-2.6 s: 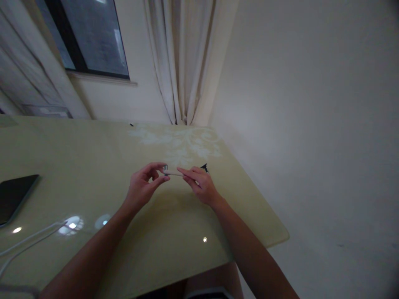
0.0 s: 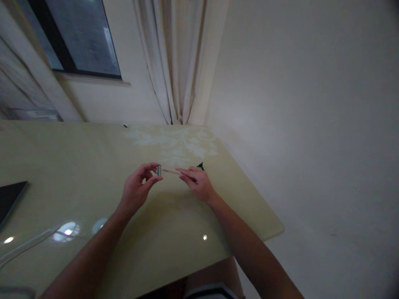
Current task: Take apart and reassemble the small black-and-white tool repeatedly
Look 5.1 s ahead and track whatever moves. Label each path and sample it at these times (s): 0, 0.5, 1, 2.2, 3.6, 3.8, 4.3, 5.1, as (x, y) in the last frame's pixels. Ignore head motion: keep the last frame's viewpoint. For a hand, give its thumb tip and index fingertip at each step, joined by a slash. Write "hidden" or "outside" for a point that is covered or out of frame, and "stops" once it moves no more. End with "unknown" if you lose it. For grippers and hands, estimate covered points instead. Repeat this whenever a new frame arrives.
razor blade cartridge: (158, 170) (159, 171) (163, 174) (162, 173) (164, 174) (163, 172) (162, 171) (192, 174)
white toothbrush: (176, 173) (176, 174) (178, 176) (178, 175) (179, 174) (184, 170) (177, 176) (212, 163)
left hand: (161, 175)/(158, 167) (163, 176)/(160, 167) (164, 177)/(161, 168) (164, 177)/(162, 168) (165, 177)/(163, 168) (164, 176)/(162, 168) (164, 176)/(161, 168) (193, 179)/(190, 174)
right hand: (178, 177)/(173, 170) (178, 177)/(174, 170) (179, 177)/(175, 169) (180, 178)/(174, 170) (179, 175)/(176, 170) (180, 174)/(177, 170) (176, 178)/(173, 174) (212, 165)/(210, 167)

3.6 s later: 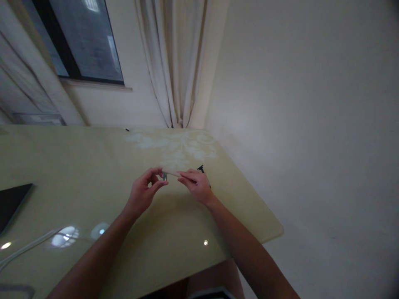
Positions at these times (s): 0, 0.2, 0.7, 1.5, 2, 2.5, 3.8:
razor blade cartridge: (165, 176) (164, 174) (164, 174) (195, 176) (192, 178) (191, 178) (189, 181)
white toothbrush: (180, 176) (185, 172) (179, 178) (217, 165) (217, 169) (217, 169) hidden
left hand: (166, 179)/(164, 170) (165, 178)/(163, 170) (165, 178)/(162, 170) (194, 182)/(191, 176) (191, 180)/(187, 175) (190, 181)/(187, 175) (188, 185)/(187, 182)
right hand: (180, 177)/(176, 172) (181, 175)/(178, 172) (177, 180)/(174, 176) (212, 167)/(210, 169) (214, 171)/(212, 171) (214, 170)/(213, 170) (202, 172)/(203, 170)

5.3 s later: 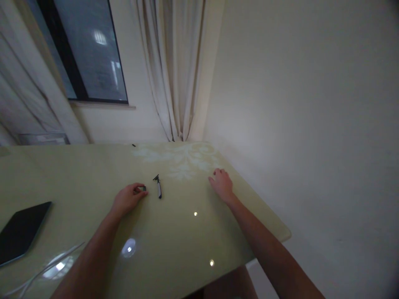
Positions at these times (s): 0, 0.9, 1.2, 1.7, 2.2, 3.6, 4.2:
black-and-white razor handle: (159, 189) (159, 189) (157, 189) (181, 191) (185, 198) (202, 176) (206, 174)
razor blade cartridge: (156, 177) (156, 177) (154, 177) (180, 174) (171, 191) (173, 223) (178, 218)
left hand: (146, 191)/(144, 188) (161, 191)/(152, 200) (164, 192)/(154, 199) (179, 198)/(175, 206) (174, 196)/(173, 187) (176, 202)/(172, 199) (176, 224)/(180, 219)
right hand: (209, 179)/(209, 176) (171, 186)/(174, 180) (181, 188)/(184, 186) (182, 180)/(176, 187) (178, 192)/(182, 203) (202, 165)/(196, 178) (206, 163)/(200, 176)

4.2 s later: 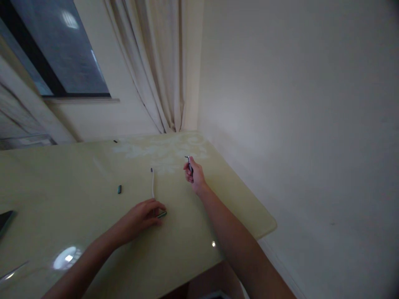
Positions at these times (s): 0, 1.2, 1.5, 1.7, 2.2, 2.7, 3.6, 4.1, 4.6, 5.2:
black-and-white razor handle: (190, 167) (204, 161) (195, 165) (190, 170) (169, 182) (169, 187) (166, 187) (166, 188) stops
razor blade cartridge: (120, 189) (120, 189) (120, 189) (120, 189) (151, 188) (152, 189) (149, 186) (150, 187) stops
razor blade cartridge: (161, 214) (193, 178) stops
left hand: (160, 220)/(165, 214) (192, 182)/(189, 175) (145, 187)/(142, 180) (125, 193)/(120, 185) (154, 192)/(151, 182) (152, 187)/(156, 193) (151, 192)/(154, 178) (152, 193)/(154, 179) (153, 196)/(154, 180) (154, 197)/(154, 181)
right hand: (190, 155)/(185, 168) (207, 151)/(200, 161) (196, 153)/(190, 164) (188, 157)/(184, 169) (157, 186)/(157, 188) (156, 191)/(157, 191) (156, 192)/(159, 190) (157, 193)/(156, 189) (156, 195)/(154, 190) (155, 195)/(153, 191)

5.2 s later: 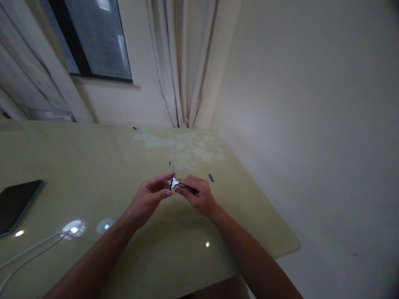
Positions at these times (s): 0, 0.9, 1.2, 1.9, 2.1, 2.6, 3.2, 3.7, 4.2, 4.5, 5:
black-and-white razor handle: (186, 187) (187, 187) (187, 187) (187, 185) (185, 184) (185, 182) (222, 168) (219, 173) (220, 175) (221, 177) (223, 180)
razor blade cartridge: (171, 184) (172, 185) (173, 185) (173, 184) (172, 182) (171, 180) (214, 164) (213, 168) stops
razor blade cartridge: (211, 178) (211, 178) (211, 178) (211, 178) (211, 178) (211, 178) (211, 178) (211, 178) (211, 178) (211, 178) (179, 186)
white toothbrush: (171, 169) (171, 169) (171, 169) (171, 169) (171, 169) (171, 169) (171, 169) (171, 177) (204, 165) (232, 161) (207, 168)
left hand: (173, 191)/(173, 174) (174, 193)/(174, 175) (175, 194)/(174, 176) (175, 191)/(175, 176) (174, 190)/(174, 175) (175, 186)/(173, 176) (173, 186)/(163, 192) (165, 187)/(159, 195) (191, 179)/(186, 187) (207, 176)/(204, 173) (181, 187)/(177, 178)
right hand: (176, 190)/(173, 185) (177, 192)/(174, 186) (177, 192)/(174, 187) (177, 190)/(175, 187) (177, 188)/(175, 186) (176, 186)/(173, 182) (216, 166)/(217, 170) (214, 173)/(217, 174) (203, 159)/(198, 169) (225, 151)/(218, 163) (191, 167)/(187, 173)

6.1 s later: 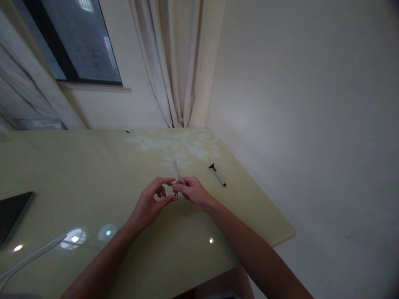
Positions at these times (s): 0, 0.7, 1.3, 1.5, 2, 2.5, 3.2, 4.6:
razor blade cartridge: (175, 192) (164, 180) (160, 176) (162, 178) (163, 180) stops
left hand: (176, 194)/(174, 183) (167, 185)/(165, 174) (163, 182)/(161, 172) (164, 183)/(162, 173) (165, 185)/(163, 175) (166, 186)/(164, 175) stops
right hand: (172, 186)/(173, 191) (180, 178)/(175, 174) (178, 182)/(172, 173) (179, 181)/(174, 173) (178, 183)/(175, 176) (177, 187)/(175, 181) stops

